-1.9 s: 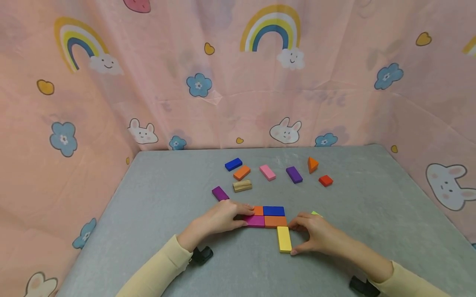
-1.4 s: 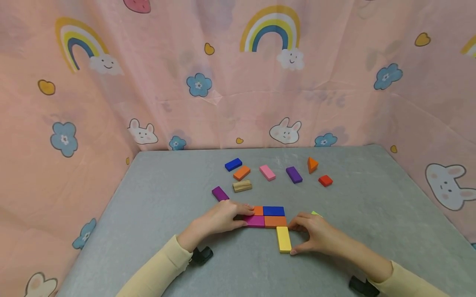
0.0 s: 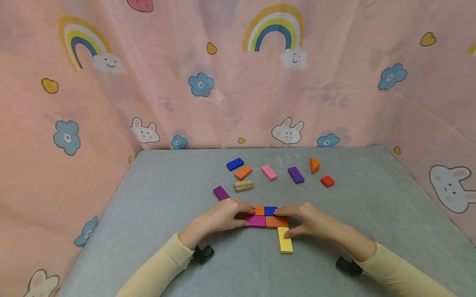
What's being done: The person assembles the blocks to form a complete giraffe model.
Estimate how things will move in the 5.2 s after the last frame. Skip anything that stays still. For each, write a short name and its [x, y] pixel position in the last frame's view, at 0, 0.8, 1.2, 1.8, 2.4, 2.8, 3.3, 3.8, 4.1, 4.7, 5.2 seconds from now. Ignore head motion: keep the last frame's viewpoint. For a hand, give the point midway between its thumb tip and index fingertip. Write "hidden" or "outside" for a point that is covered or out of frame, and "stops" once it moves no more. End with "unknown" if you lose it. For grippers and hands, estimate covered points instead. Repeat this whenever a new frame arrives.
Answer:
magenta-purple rectangular block: [221, 193] [221, 193] [222, 194] [222, 194] [235, 212] [244, 231] [249, 238] stops
left hand: [259, 217] [230, 191] [228, 195] [229, 196] [241, 211] [250, 230] [255, 238] [255, 238] [256, 241] [256, 242] [255, 238]

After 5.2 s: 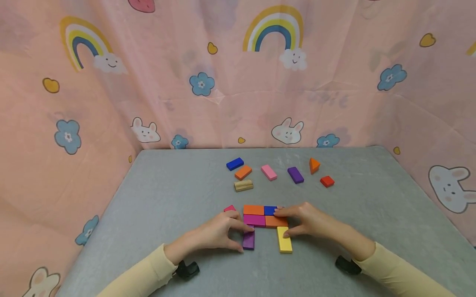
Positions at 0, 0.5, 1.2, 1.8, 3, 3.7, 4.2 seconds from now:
pink square block: [230, 209] [230, 209] [231, 211] [236, 223] [248, 253] stops
left hand: [254, 237] [236, 210] [236, 214] [241, 225] [253, 253] stops

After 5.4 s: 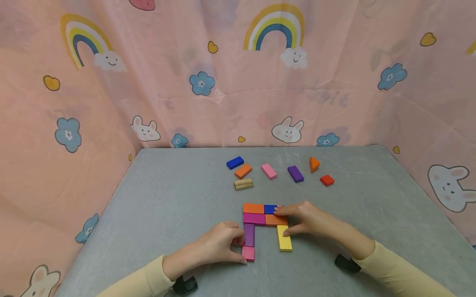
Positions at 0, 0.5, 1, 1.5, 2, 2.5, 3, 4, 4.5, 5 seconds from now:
lime green square block: hidden hidden hidden hidden [316, 219] [316, 219] [316, 218] [305, 223] [295, 243] [289, 252]
left hand: [250, 254] [259, 221] [261, 225] [261, 225] [261, 225] stops
right hand: [284, 223] [284, 223] [284, 224] [284, 222] [305, 206] [319, 216] [320, 218] [310, 223] [299, 241] [294, 251]

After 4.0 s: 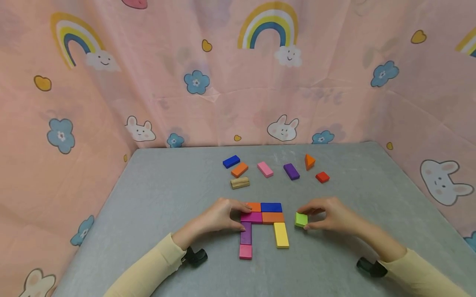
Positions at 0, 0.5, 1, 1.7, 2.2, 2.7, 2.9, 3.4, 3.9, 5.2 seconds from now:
lime green square block: [301, 220] [291, 239] [286, 249] [285, 253] stops
right hand: [306, 220] [295, 237] [291, 248] [289, 251] [291, 253] [291, 253] [292, 252] [299, 254] [299, 257] [287, 254]

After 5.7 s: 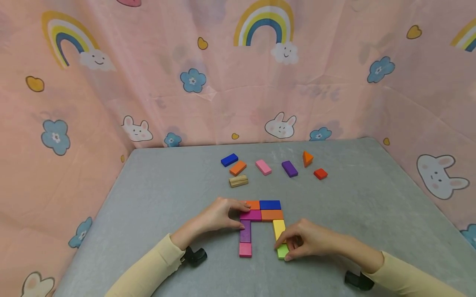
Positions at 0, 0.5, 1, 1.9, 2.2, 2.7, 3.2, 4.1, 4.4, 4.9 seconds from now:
dark violet rectangular block: [290, 168] [290, 168] [290, 168] [290, 168] [289, 168] [290, 169] [291, 172] [292, 200] [290, 204] [289, 206]
right hand: [286, 252] [286, 251] [290, 220] [291, 165] [293, 167] [293, 168] [294, 171] [293, 199] [291, 203] [289, 205]

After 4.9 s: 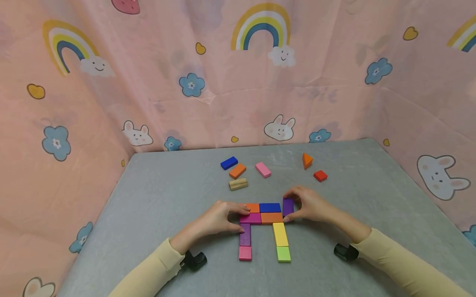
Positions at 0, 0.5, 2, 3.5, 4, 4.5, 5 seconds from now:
light pink rectangular block: [263, 170] [263, 170] [263, 170] [262, 170] [262, 170] [266, 167] [278, 174]
right hand: [289, 208] [290, 208] [294, 196] [270, 169] [269, 169] [274, 166] [285, 173]

